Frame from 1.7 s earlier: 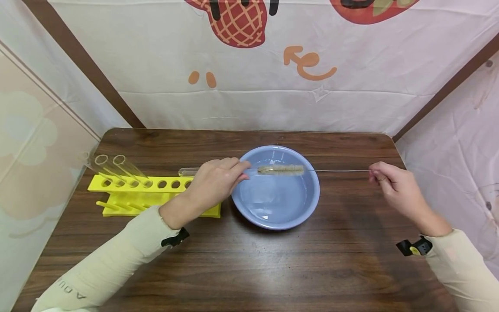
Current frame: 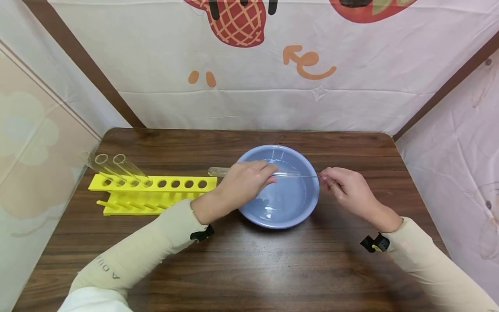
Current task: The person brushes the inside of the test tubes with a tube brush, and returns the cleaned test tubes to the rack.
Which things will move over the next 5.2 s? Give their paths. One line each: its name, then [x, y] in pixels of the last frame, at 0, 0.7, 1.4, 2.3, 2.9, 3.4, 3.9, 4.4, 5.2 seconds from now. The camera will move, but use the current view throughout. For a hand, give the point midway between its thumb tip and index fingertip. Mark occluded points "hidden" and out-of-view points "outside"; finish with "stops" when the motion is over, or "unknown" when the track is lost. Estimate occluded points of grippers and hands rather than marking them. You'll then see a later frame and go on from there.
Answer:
clear glass test tube: [254, 173] [256, 175] [251, 175] [237, 173] [230, 174] [226, 173] stops
wire-handled tube brush: [271, 174] [270, 177] [271, 177] [293, 176] [304, 177] [308, 178] [311, 178] [316, 180] [312, 178]
left hand: [268, 175] [268, 177] [262, 178] [250, 176] [242, 177] [239, 177] stops
right hand: [314, 180] [316, 191] [316, 188] [349, 184] [357, 182] [362, 182] [362, 179] [368, 180] [358, 183]

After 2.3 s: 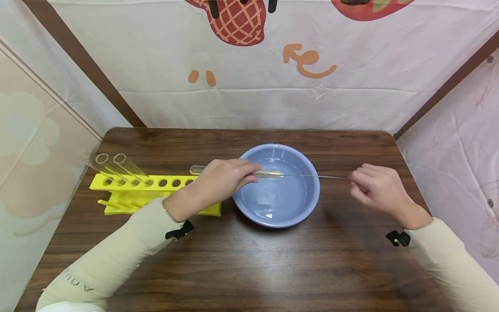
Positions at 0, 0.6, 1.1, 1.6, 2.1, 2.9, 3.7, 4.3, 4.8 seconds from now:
clear glass test tube: [237, 172] [230, 173] [226, 172] [225, 173] [226, 174] [225, 172] [225, 172] [233, 171] [243, 173]
wire-handled tube brush: [293, 175] [304, 176] [308, 177] [312, 177] [316, 179] [313, 177] [314, 172] [300, 173] [279, 175]
left hand: [250, 175] [242, 176] [240, 176] [239, 176] [238, 176] [238, 174] [238, 173] [244, 174] [254, 175]
right hand: [349, 182] [357, 181] [362, 180] [363, 178] [368, 179] [358, 182] [361, 172] [348, 173] [327, 175]

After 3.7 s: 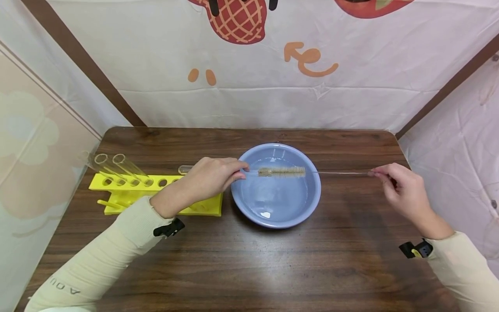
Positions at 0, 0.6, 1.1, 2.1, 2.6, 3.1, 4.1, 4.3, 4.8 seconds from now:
clear glass test tube: [225, 172] [233, 171] [243, 173] [250, 174] [248, 175] [249, 176] [250, 178] [248, 177] [242, 176]
wire-handled tube brush: [315, 172] [301, 173] [280, 176] [268, 175] [266, 177] [267, 178] [268, 179] [269, 178] [281, 179]
left hand: [238, 173] [245, 174] [254, 175] [262, 177] [260, 178] [261, 179] [261, 181] [259, 181] [253, 180]
right hand: [363, 172] [350, 173] [328, 175] [308, 179] [308, 183] [310, 189] [313, 188] [316, 188] [333, 185]

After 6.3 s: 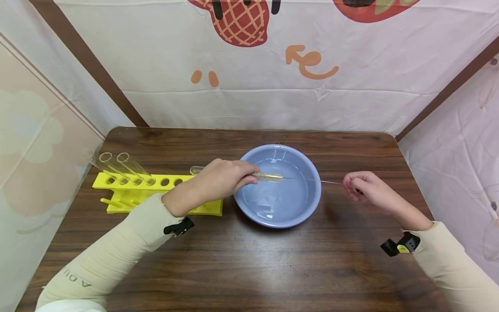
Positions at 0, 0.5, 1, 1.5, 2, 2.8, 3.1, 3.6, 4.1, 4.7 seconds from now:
wire-handled tube brush: [291, 179] [298, 176] [305, 176] [310, 175] [314, 173] [316, 174] [317, 173] [317, 172] [305, 177] [278, 174]
right hand: [338, 186] [345, 180] [355, 181] [359, 180] [365, 172] [364, 174] [363, 176] [365, 174] [352, 175] [321, 176]

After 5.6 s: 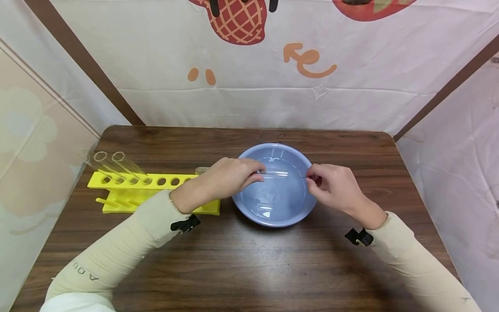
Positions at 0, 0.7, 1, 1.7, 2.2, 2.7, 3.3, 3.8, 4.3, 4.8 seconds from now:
clear glass test tube: [242, 173] [240, 175] [241, 175] [244, 176] [238, 175] [234, 175] [229, 175] [225, 174] [221, 173] [220, 172]
wire-handled tube brush: [259, 174] [258, 176] [260, 177] [264, 177] [267, 178] [277, 178] [288, 176] [299, 175] [307, 174] [309, 180]
left hand: [255, 175] [252, 178] [253, 178] [255, 181] [249, 179] [244, 181] [241, 179] [237, 178] [232, 177] [231, 176]
right hand: [300, 179] [300, 184] [303, 183] [308, 184] [314, 186] [326, 183] [339, 177] [348, 175] [355, 179] [356, 192]

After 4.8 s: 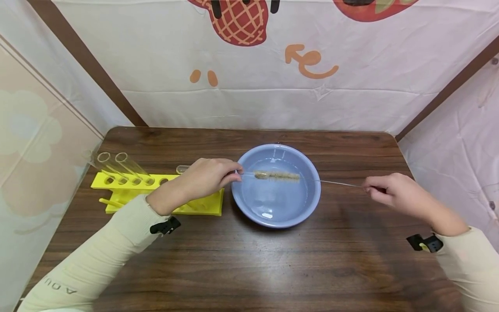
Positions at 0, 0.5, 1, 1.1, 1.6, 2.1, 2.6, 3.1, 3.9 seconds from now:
clear glass test tube: [221, 172] [223, 172] [221, 172] [222, 172] [218, 169] [204, 167] [143, 166] [48, 165] [65, 152]
wire-handled tube brush: [310, 180] [314, 183] [316, 183] [317, 183] [323, 179] [320, 181] [316, 191] stops
left hand: [233, 176] [233, 176] [232, 175] [233, 175] [229, 170] [212, 164] [144, 159] [37, 152] [53, 142]
right hand: [358, 192] [368, 200] [369, 201] [370, 202] [370, 202] [362, 204] [358, 206] stops

